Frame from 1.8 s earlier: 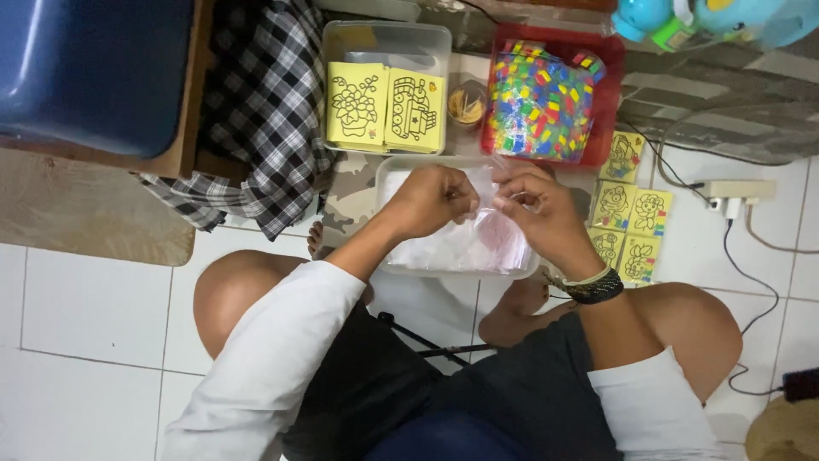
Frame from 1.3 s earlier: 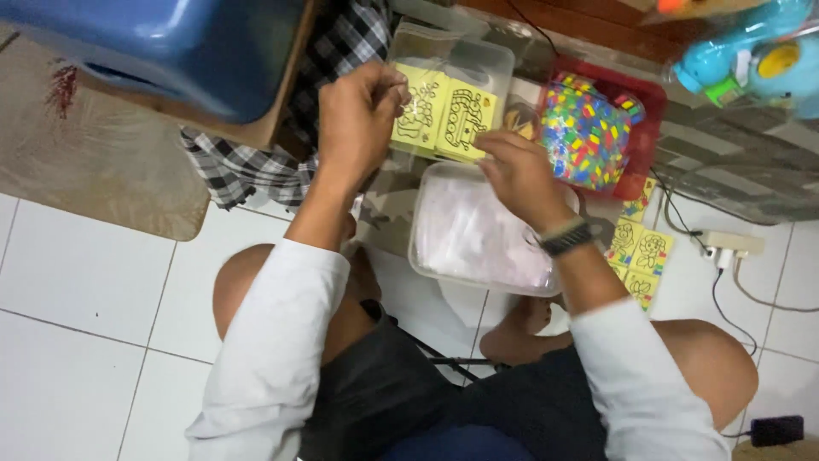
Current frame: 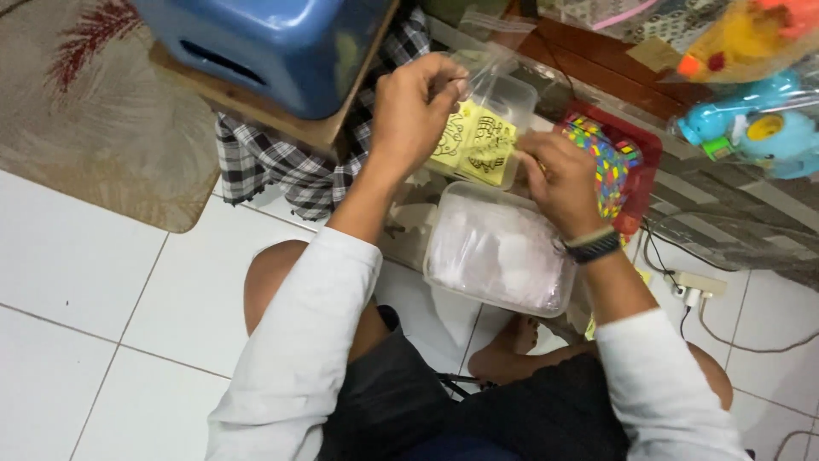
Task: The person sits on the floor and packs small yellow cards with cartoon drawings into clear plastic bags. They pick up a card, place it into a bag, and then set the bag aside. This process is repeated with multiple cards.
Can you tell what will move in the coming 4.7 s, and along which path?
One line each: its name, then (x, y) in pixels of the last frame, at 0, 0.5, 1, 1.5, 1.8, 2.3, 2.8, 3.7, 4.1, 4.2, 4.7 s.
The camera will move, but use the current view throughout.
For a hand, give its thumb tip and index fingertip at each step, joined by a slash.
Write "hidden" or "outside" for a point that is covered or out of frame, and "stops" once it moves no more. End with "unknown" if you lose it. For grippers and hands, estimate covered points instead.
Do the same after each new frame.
yellow card with flower drawing: (488, 146) (617, 214) (667, 224) (640, 242) (631, 247) (591, 253) (568, 256) (540, 215) stops
clear plastic bag: (484, 58) (544, 139) (565, 233) (558, 254) (555, 255) (578, 252) (566, 248) (544, 202) stops
left hand: (460, 90)/(461, 78) (537, 168)/(539, 164) (559, 249)/(560, 245) (561, 254)/(562, 250) (559, 256)/(562, 249) (554, 257)/(551, 252) (554, 249)/(551, 246) (526, 216)/(523, 202) stops
right hand: (521, 160)/(518, 147) (648, 218)/(657, 216) (695, 220)/(696, 233) (660, 230)/(658, 238) (650, 230)/(646, 235) (618, 233)/(622, 226) (594, 245)/(600, 235) (648, 216)/(646, 211) (579, 221)/(588, 204) (583, 217)/(588, 208) (585, 210)/(584, 206)

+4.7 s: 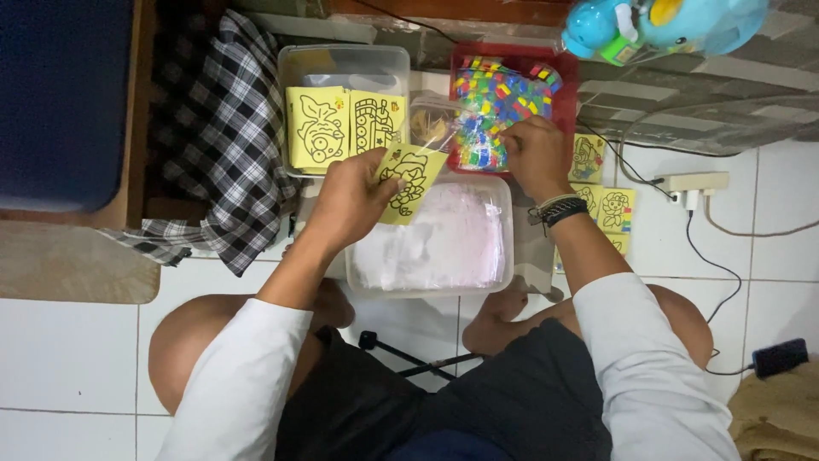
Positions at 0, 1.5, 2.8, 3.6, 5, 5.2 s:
yellow card with flower drawing: (406, 182) (446, 206) (456, 209) (438, 175) (304, 112) (323, 112)
clear plastic bag: (415, 163) (465, 195) (467, 197) (441, 160) (302, 70) (322, 71)
small multicolored packet strip: (496, 137) (500, 192) (487, 214) (443, 182) (314, 127) (333, 130)
left hand: (394, 188)/(398, 175) (431, 214)/(428, 207) (444, 216)/(444, 204) (431, 179)/(430, 172) (294, 113)/(293, 88) (312, 113)/(312, 88)
right hand: (507, 143)/(504, 139) (516, 197)/(510, 195) (497, 195)/(493, 186) (509, 162)/(517, 135) (440, 117)/(442, 111) (430, 124)/(441, 94)

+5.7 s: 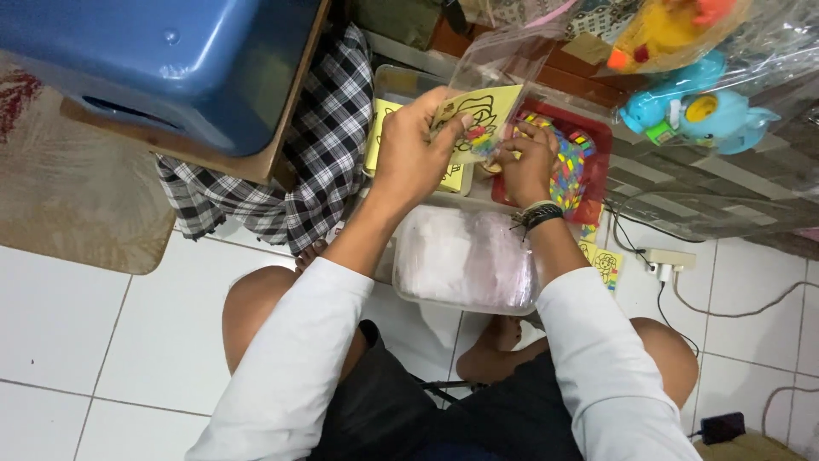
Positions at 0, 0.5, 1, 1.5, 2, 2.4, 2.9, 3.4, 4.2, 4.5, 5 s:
yellow card with flower drawing: (475, 123) (478, 128) (482, 142) (502, 211) (508, 239) (508, 243) (515, 235) (522, 226) (529, 225) (529, 225) (540, 217)
clear plastic bag: (488, 93) (491, 103) (495, 118) (517, 197) (519, 230) (525, 233) (526, 225) (531, 218) (537, 210) (537, 210) (544, 201)
small multicolored packet strip: (479, 140) (486, 144) (486, 161) (500, 225) (503, 254) (506, 261) (509, 253) hidden hidden hidden hidden
wooden toothpick: (500, 156) (503, 149) (543, 169) (606, 204) (568, 219) (543, 217) (541, 213) (524, 209) hidden hidden hidden
left hand: (466, 122)/(475, 105) (470, 125)/(479, 109) (480, 138)/(481, 132) (499, 213)/(498, 197) (504, 247)/(505, 229) (509, 246)/(504, 236) (516, 235)/(504, 232) (524, 225)/(522, 217) (515, 199)/(524, 209) (524, 198)/(535, 200) (529, 213)/(548, 147)
right hand: (498, 153)/(499, 150) (492, 147)/(499, 146) (556, 171)/(556, 165) (624, 204)/(627, 207) (573, 215)/(576, 214) (548, 218)/(549, 216) (546, 230)/(550, 215) (550, 226)/(551, 226) (560, 218)/(556, 218) (562, 215)/(555, 218) (571, 203)/(562, 209)

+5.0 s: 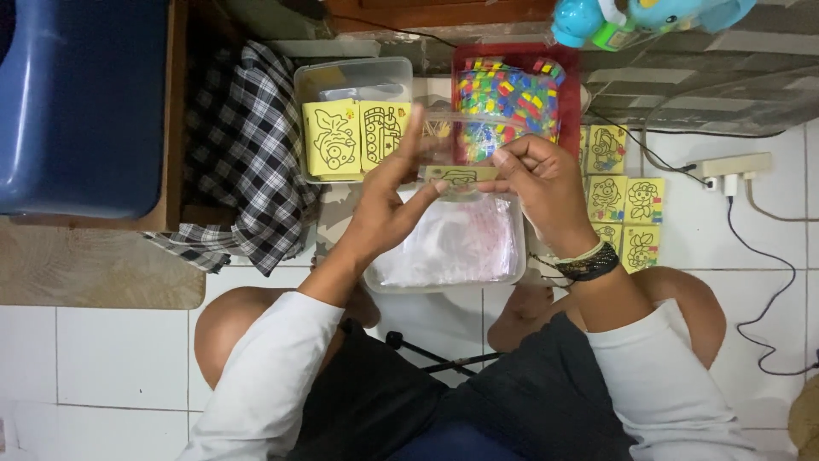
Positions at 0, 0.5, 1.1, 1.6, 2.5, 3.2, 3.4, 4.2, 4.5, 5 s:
yellow card with flower drawing: (458, 179) (453, 196) (443, 188) (441, 191) (448, 193) (454, 195) (448, 190) (444, 181) (441, 184) (554, 159)
clear plastic bag: (458, 161) (456, 177) (446, 173) (441, 187) (448, 193) (454, 195) (448, 190) (444, 181) (441, 184) (554, 159)
small multicolored packet strip: hidden (466, 209) (455, 199) (455, 200) (461, 204) (473, 208) (468, 205) (465, 195) (464, 199) (577, 181)
left hand: (441, 180)/(418, 109) (438, 183)/(449, 170) (428, 174)/(436, 155) (430, 177)/(437, 161) (419, 178)/(423, 171) (424, 178)/(428, 170) (417, 171)/(421, 163) (409, 163)/(410, 150) (407, 166)/(406, 152) (451, 189)/(453, 162)
right hand: (499, 152)/(496, 160) (496, 154)/(491, 151) (473, 179)/(471, 156) (477, 180)/(475, 164) (478, 173)/(482, 171) (479, 173)/(484, 168) (474, 178)/(480, 176) (475, 179)/(475, 170) (473, 181)/(475, 174) (593, 163)/(595, 159)

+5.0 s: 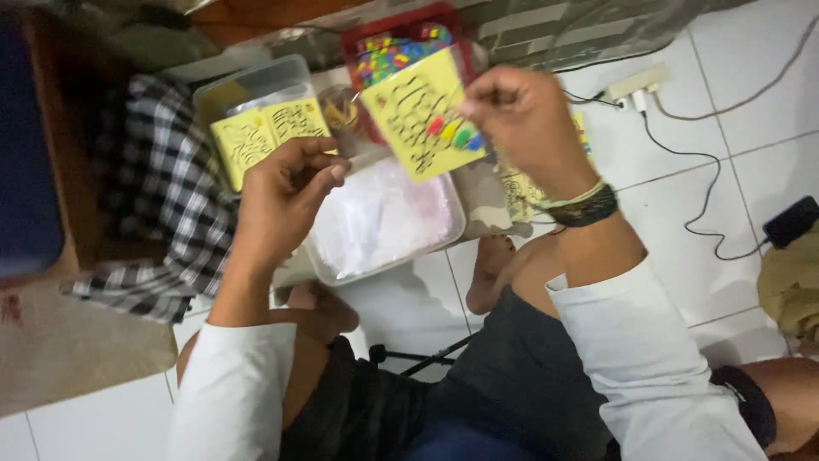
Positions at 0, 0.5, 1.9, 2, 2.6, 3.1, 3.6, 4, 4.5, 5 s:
yellow card with flower drawing: (424, 117) (564, 111) (530, 98) (528, 96) (513, 96) stops
clear plastic bag: (424, 117) (564, 111) (530, 98) (528, 96) (513, 96) stops
small multicolored packet strip: (456, 133) (579, 126) (545, 105) (543, 103) (531, 104) (512, 104) stops
clear plastic bag: hidden hidden hidden hidden hidden (366, 210) (366, 210) (369, 205) (382, 187) (383, 199)
left hand: (338, 173)/(334, 147) (366, 195)/(368, 175) (324, 240)/(322, 202) (324, 236)/(323, 202) (347, 236)/(346, 202) (353, 254)/(352, 225) (348, 239)/(345, 210) (369, 223)/(362, 170) (358, 196)/(367, 191) (390, 223)/(398, 219)
right hand: (466, 112)/(466, 107) (586, 115)/(588, 113) (516, 119)/(512, 121) (515, 117)/(515, 114) (538, 71)/(530, 59) (404, 203)/(399, 189) (413, 193)/(412, 187) (405, 196)/(393, 192) (421, 161)/(413, 155) (394, 191)/(388, 193)

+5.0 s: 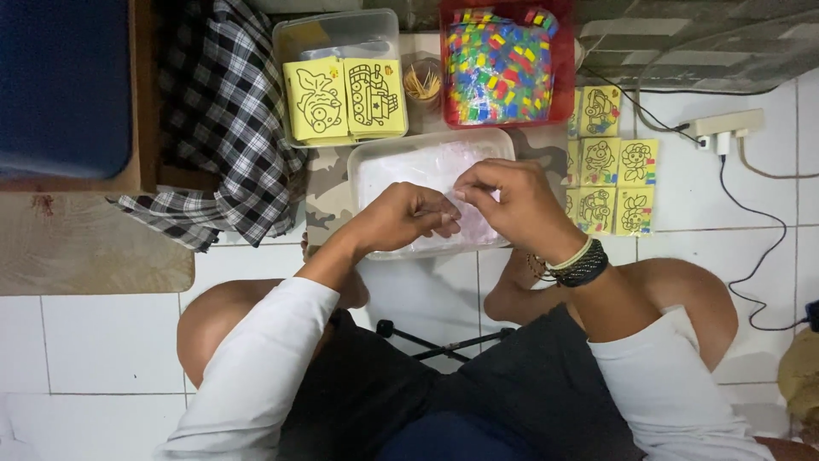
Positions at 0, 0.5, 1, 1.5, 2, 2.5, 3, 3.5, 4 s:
clear plastic bag: (457, 199) (456, 193) (443, 184) (449, 186) (438, 210) (409, 246) (355, 287) (345, 287) (345, 284)
left hand: (446, 222)/(455, 219) (443, 210)/(441, 209) (436, 188)/(435, 188) (433, 184)/(443, 179) (434, 208)/(444, 204) (423, 226)/(428, 226) (398, 234)/(405, 235) stops
right hand: (465, 191)/(459, 192) (477, 177)/(474, 172) (474, 193)/(465, 179) (454, 200)/(471, 205) (451, 214)/(459, 208) (462, 154)/(451, 147) (387, 126)/(369, 90) (384, 115)/(367, 99) (386, 98)/(394, 97)

